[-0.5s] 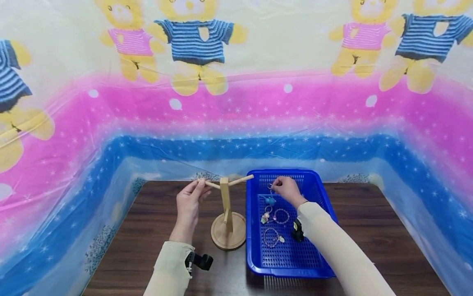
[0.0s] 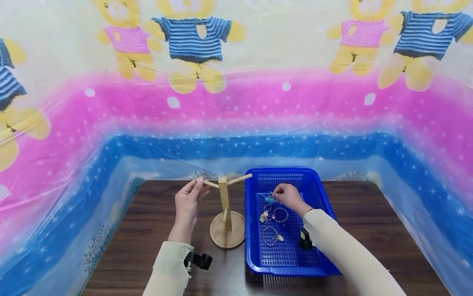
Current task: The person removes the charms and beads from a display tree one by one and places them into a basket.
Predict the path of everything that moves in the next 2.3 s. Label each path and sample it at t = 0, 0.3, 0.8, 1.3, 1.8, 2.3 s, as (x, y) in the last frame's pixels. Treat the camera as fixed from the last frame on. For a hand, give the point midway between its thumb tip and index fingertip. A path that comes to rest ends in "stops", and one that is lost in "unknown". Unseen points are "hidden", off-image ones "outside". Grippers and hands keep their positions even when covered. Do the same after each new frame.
right hand: (268, 194) (269, 198) (269, 206) (270, 213) (272, 217) (271, 217)

